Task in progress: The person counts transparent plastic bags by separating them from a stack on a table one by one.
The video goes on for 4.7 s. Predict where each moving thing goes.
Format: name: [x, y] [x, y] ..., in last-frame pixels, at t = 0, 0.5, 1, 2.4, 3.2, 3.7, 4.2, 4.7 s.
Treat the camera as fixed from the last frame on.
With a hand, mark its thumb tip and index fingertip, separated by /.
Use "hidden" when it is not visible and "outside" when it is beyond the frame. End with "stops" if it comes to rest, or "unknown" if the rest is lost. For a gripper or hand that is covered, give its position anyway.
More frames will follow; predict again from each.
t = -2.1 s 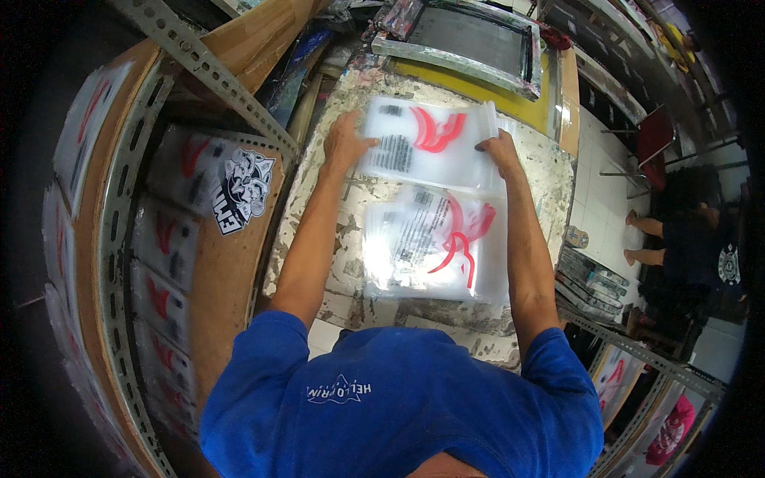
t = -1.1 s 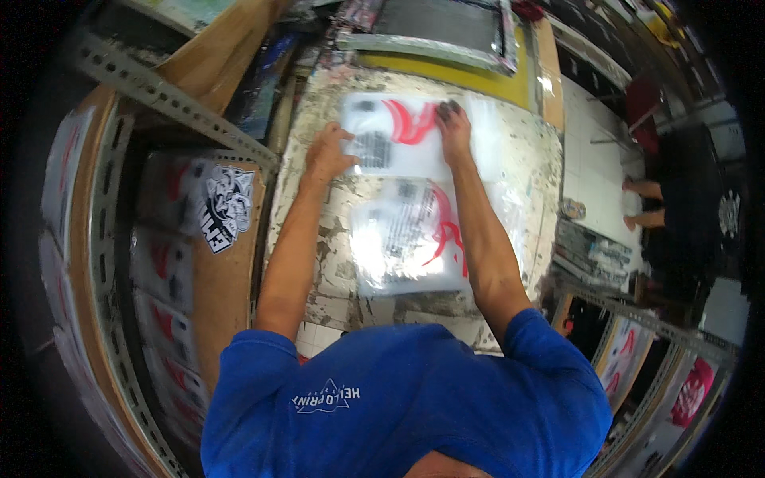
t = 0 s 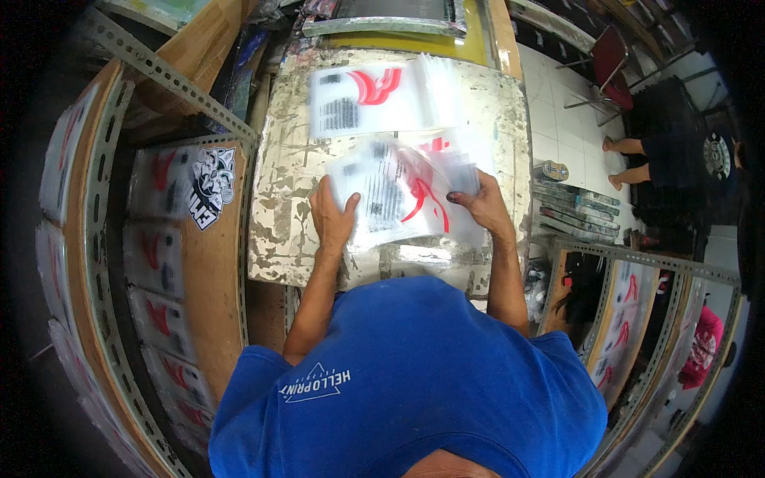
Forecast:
bundle of clear printed plastic bags: [404, 191] [402, 190] [406, 192] [364, 177] [375, 98] [376, 99] [368, 96] [375, 98]
left hand: [358, 199]/[326, 177] [357, 210]/[331, 176] [358, 212]/[331, 176] [317, 201]/[304, 195] [325, 105]/[316, 102] [333, 105]/[318, 88] [346, 128]/[339, 105] [344, 128]/[338, 105]
right hand: [454, 192]/[454, 172] [462, 176]/[478, 156] [456, 182]/[459, 165] [417, 194]/[428, 171] [416, 93]/[426, 81] [418, 92]/[428, 81] [361, 64]/[369, 48] [387, 76]/[393, 67]

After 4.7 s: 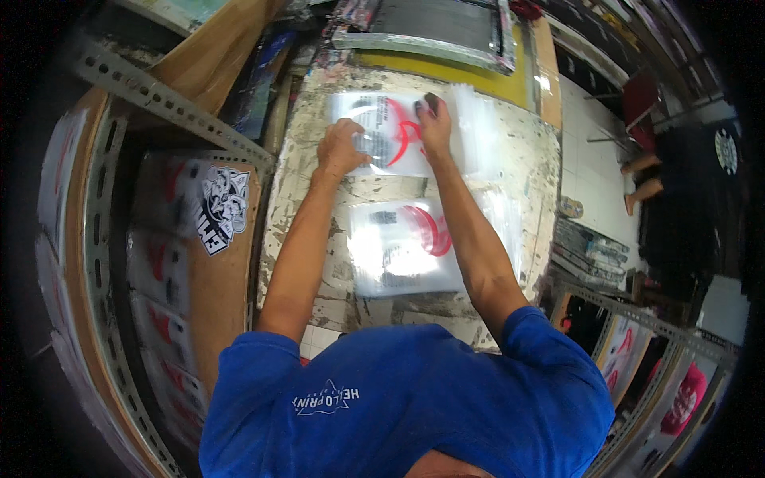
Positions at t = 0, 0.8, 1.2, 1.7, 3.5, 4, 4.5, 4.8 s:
clear plastic bag with red logo: [400, 134] [396, 136] [396, 136] [396, 136] [385, 120] [389, 131] [383, 91] [383, 82]
bundle of clear printed plastic bags: [421, 245] [416, 237] [419, 239] [419, 248] [409, 262] stops
left hand: [364, 160]/[359, 134] [363, 215]/[331, 198] [374, 236]/[343, 209] [358, 235]/[342, 209] [344, 180]/[333, 155] [343, 180]/[335, 156] [344, 179]/[325, 148] [343, 179]/[326, 150]
right hand: [416, 107]/[422, 97] [476, 222]/[501, 210] [461, 222]/[482, 209] [471, 248]/[475, 228] [429, 82]/[429, 86] [445, 112]/[455, 110] [407, 63]/[407, 63] [413, 62]/[413, 56]

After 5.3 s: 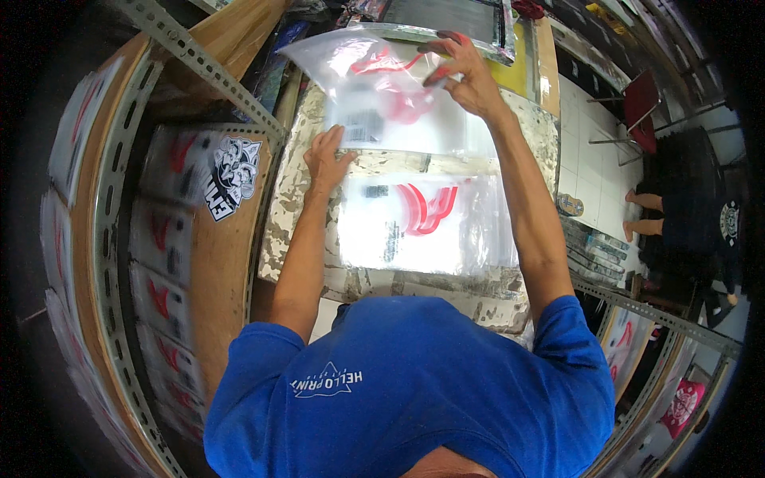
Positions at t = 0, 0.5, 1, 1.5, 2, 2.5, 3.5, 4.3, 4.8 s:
clear plastic bag with red logo: [371, 69] [402, 114] [407, 115] [455, 86] [516, 171] [516, 198] [419, 204] [426, 239] [427, 236]
left hand: [353, 155]/[340, 129] [355, 155]/[341, 128] [356, 157]/[341, 128] [356, 156]/[345, 131] [356, 152]/[344, 136] [394, 170]/[387, 142] [349, 204]/[347, 209] [335, 143]/[316, 127] [334, 165]/[321, 137]
right hand: [436, 79]/[427, 77] [463, 99]/[447, 97] [465, 98]/[463, 93] [510, 82]/[506, 73] [572, 176]/[577, 173] [585, 201]/[596, 210] [486, 195]/[496, 158] [499, 241]/[491, 216] [503, 235]/[492, 207]

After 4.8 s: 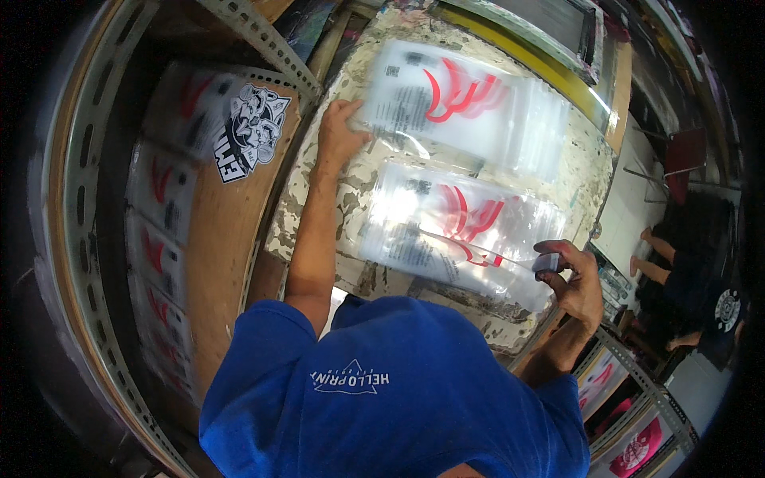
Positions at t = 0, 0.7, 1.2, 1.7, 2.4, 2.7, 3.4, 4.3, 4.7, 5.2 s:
clear plastic bag with red logo: [464, 257] [459, 276] [438, 138] [437, 115] [442, 99] [455, 85] [452, 100] [447, 96] stops
left hand: [370, 137]/[361, 103] [373, 154]/[354, 131] [342, 130]/[347, 129] [367, 154]/[354, 134] [368, 151]/[353, 130] [381, 140]/[366, 110] [389, 135]/[385, 110] [383, 157]/[369, 125] [415, 206]/[388, 164] [434, 212]/[406, 167]
right hand: [540, 277]/[540, 248] [530, 308]/[527, 285] [521, 139]/[524, 104] [499, 105]/[506, 85] [498, 84]/[513, 74] [511, 68]/[526, 57] [506, 77]/[530, 51] [510, 197]/[529, 173] [504, 247]/[543, 234] [515, 240]/[545, 232]

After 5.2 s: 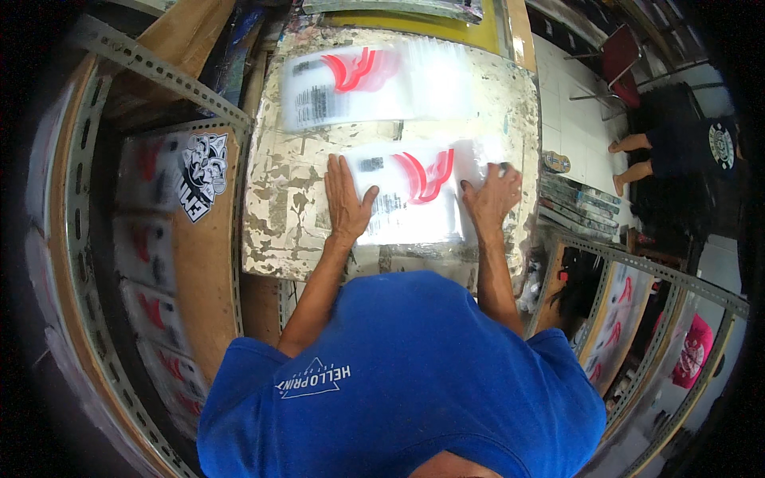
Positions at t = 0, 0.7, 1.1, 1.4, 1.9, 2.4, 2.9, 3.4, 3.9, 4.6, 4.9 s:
bundle of clear printed plastic bags: [414, 191] [421, 192] [418, 191] [419, 191] [418, 204] [372, 175] [350, 91] [346, 72] [333, 63] [334, 69] [339, 74]
left hand: [378, 187]/[340, 156] [379, 189]/[346, 154] [372, 191]/[342, 156] [373, 193]/[346, 156] [352, 198]/[339, 170] [310, 195]/[304, 184] [296, 113]/[292, 113] [306, 93]/[290, 82] [320, 123]/[314, 100] stops
right hand: [467, 186]/[492, 167] [464, 188]/[477, 167] [471, 184]/[497, 159] [467, 184]/[477, 170] [478, 199]/[487, 176] [434, 191]/[452, 166] [407, 90]/[415, 68] [395, 64]/[401, 48] [336, 60]/[353, 37] [367, 125]/[354, 87] [429, 122]/[440, 100]

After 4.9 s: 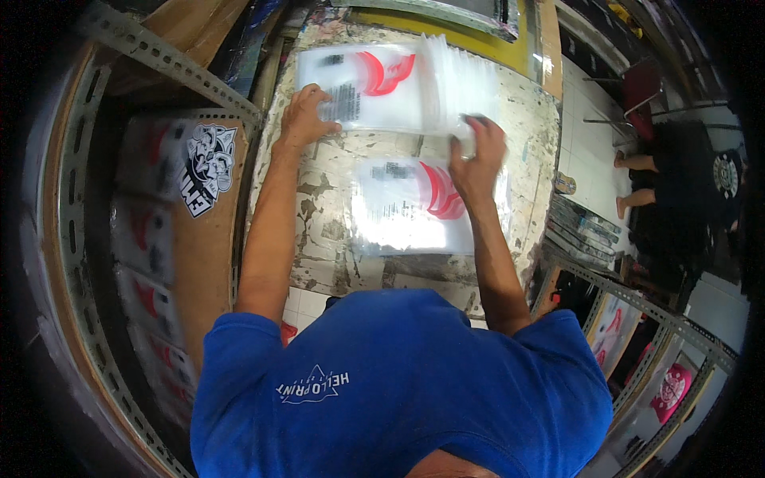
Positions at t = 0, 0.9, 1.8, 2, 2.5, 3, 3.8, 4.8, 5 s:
bundle of clear printed plastic bags: [371, 87] [352, 106] [352, 106] [352, 106] [352, 106] hidden hidden hidden hidden
bundle of clear printed plastic bags: [424, 206] [419, 200] [419, 188] [424, 187] [414, 148] [361, 88] [378, 88] [394, 86] [393, 84]
left hand: [335, 129]/[329, 99] [372, 207]/[342, 173] [356, 185]/[353, 174] [357, 185]/[355, 174] [339, 144]/[336, 138] [309, 93]/[297, 86] [324, 84]/[287, 83] [346, 81]/[311, 71] [346, 77]/[316, 74]
right hand: [451, 142]/[465, 121] [464, 193]/[488, 178] [484, 213]/[496, 197] [481, 222]/[505, 199] [465, 179]/[480, 156] [404, 79]/[433, 55] [404, 107]/[401, 69] [469, 85]/[504, 100] [455, 92]/[507, 94]

